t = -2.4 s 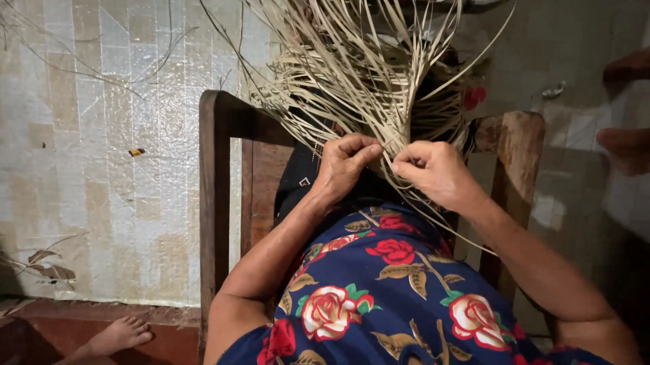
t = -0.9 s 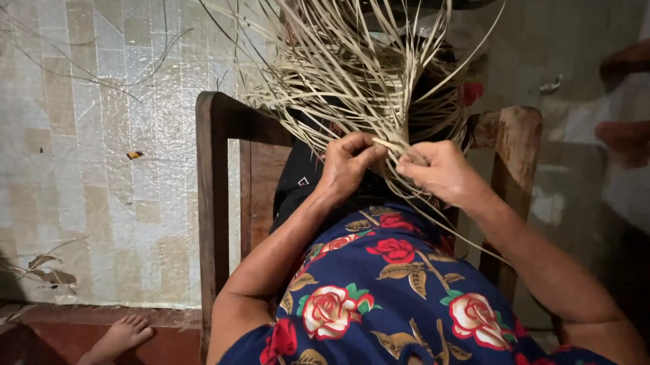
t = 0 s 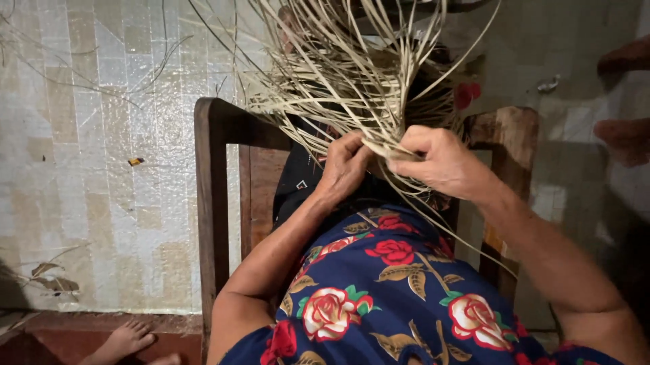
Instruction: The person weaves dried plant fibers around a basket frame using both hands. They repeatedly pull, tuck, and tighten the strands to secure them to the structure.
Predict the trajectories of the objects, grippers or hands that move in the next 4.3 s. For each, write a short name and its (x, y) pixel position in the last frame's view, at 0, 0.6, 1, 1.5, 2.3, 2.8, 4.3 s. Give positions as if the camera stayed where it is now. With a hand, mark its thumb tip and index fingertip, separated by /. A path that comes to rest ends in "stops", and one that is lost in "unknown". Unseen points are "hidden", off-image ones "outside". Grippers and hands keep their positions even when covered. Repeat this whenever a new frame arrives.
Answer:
left hand: (381, 144)/(381, 150) (385, 150)/(378, 155) (392, 152)/(387, 156) (386, 148)/(384, 152) (389, 148)/(385, 150) (389, 153)/(380, 155) (395, 155)/(385, 154)
right hand: (387, 169)/(394, 162) (407, 163)/(407, 163) (395, 132)/(386, 124) (404, 137)/(411, 123) (409, 170)/(413, 168) (398, 141)/(397, 130) (398, 158)/(403, 164)

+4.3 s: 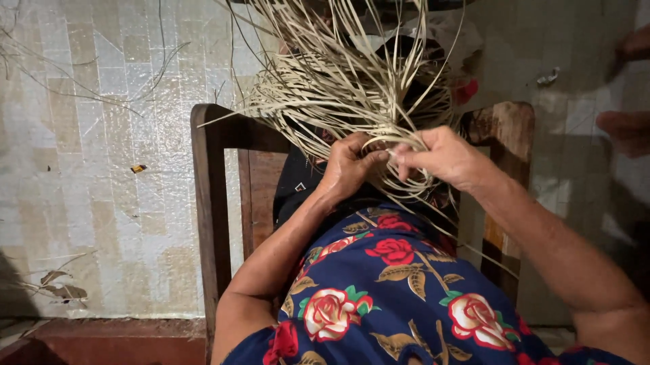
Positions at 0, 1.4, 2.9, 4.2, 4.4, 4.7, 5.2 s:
partly woven basket with loose dried fibers: (380, 104) (377, 97) (377, 96) (372, 103) (370, 103) (365, 106) (363, 110)
left hand: (391, 155)/(382, 155) (374, 142)/(369, 142) (381, 135)/(368, 144) (387, 214)/(383, 213) (372, 164)/(355, 146) (348, 147)/(339, 150) (347, 159)/(345, 165)
right hand: (395, 158)/(399, 164) (376, 202)/(371, 180) (481, 115)/(491, 91) (379, 153)/(392, 159) (374, 158)/(384, 170) (369, 157)/(380, 174) (367, 156)/(383, 176)

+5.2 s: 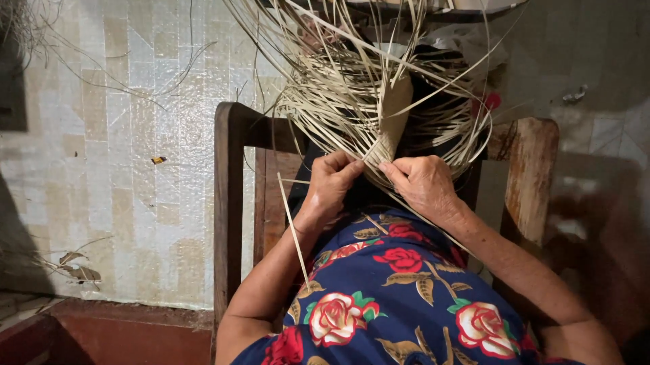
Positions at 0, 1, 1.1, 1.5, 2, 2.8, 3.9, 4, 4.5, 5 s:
partly woven basket with loose dried fibers: (384, 117) (384, 98) (384, 97) (388, 107) (391, 112) (387, 106) (391, 111) (392, 109) (393, 109) (387, 103)
left hand: (364, 164)/(362, 169) (366, 154)/(363, 153) (370, 159)/(369, 159) (375, 156)/(376, 157) (380, 161)/(381, 155) (380, 160)/(377, 160) (383, 155)/(384, 156) (386, 155)/(385, 156) stops
right hand: (385, 162)/(399, 183) (356, 144)/(360, 143) (355, 143)/(358, 142) (370, 175)/(377, 173) (393, 178)/(394, 177) (384, 145)/(373, 137) (397, 177)/(397, 173) (402, 178)/(400, 176) (402, 171)/(402, 175) (391, 146)/(381, 130)

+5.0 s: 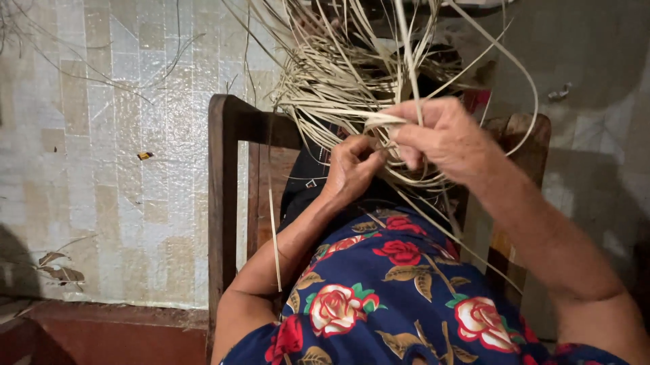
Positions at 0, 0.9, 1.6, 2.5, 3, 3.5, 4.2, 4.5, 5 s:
right hand: (391, 140)/(380, 124) (409, 176)/(416, 184) (400, 146)/(387, 140) (389, 144)/(401, 144) (403, 175)/(413, 168) (408, 171)/(412, 169) (393, 147)/(404, 148) (394, 162)/(400, 159) (405, 162)/(413, 170)

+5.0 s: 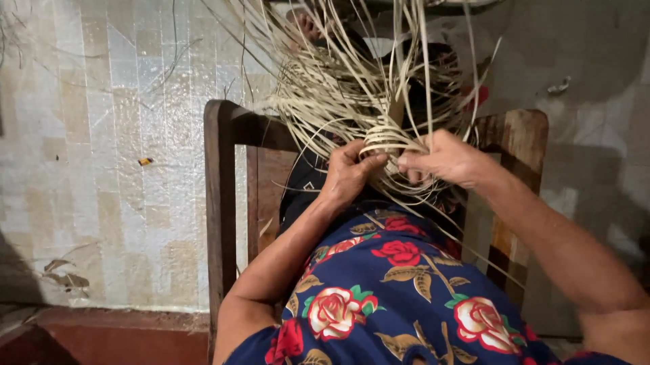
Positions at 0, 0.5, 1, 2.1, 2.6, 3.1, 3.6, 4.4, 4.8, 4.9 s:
left hand: (387, 155)/(381, 155) (385, 153)/(379, 151) (371, 149)/(374, 147) (316, 81)/(317, 82) (336, 141)/(317, 150) (389, 147)/(378, 141) (390, 144)/(382, 133) (365, 146)/(362, 149) (380, 155)/(365, 148) (368, 149)/(353, 144)
right hand: (402, 160)/(409, 169) (381, 139)/(383, 129) (373, 146)/(376, 139) (418, 184)/(415, 187) (416, 181)/(413, 182) (408, 161)/(410, 160) (388, 135)/(377, 120) (335, 204)/(328, 198) (377, 160)/(402, 160) (378, 160)/(403, 163)

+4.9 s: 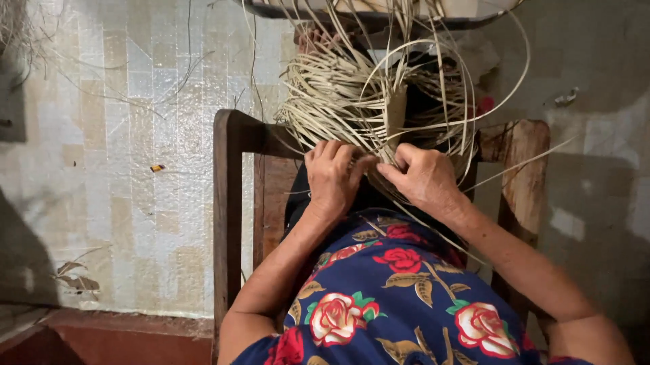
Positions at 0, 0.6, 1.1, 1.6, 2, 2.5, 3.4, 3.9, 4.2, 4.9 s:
partly woven basket with loose dried fibers: (384, 112) (378, 118) (378, 105) (381, 99) (388, 106) (388, 110) (385, 106) (388, 106) stops
left hand: (372, 157)/(357, 152) (364, 168)/(363, 171) (366, 164)/(366, 166) (376, 159)/(373, 160) (377, 156)/(379, 158) (381, 157)/(381, 156) (379, 154)/(376, 158) (380, 148)/(381, 154) (387, 157)/(385, 161) (389, 162)/(385, 163)
right hand: (381, 167)/(406, 170) (380, 164)/(402, 173) (359, 157)/(366, 151) (361, 141)/(362, 138) (377, 178)/(384, 178) (397, 173)/(395, 173) (384, 162)/(383, 152) (389, 171)/(392, 162) (397, 172)/(406, 169) (394, 161)/(389, 168)

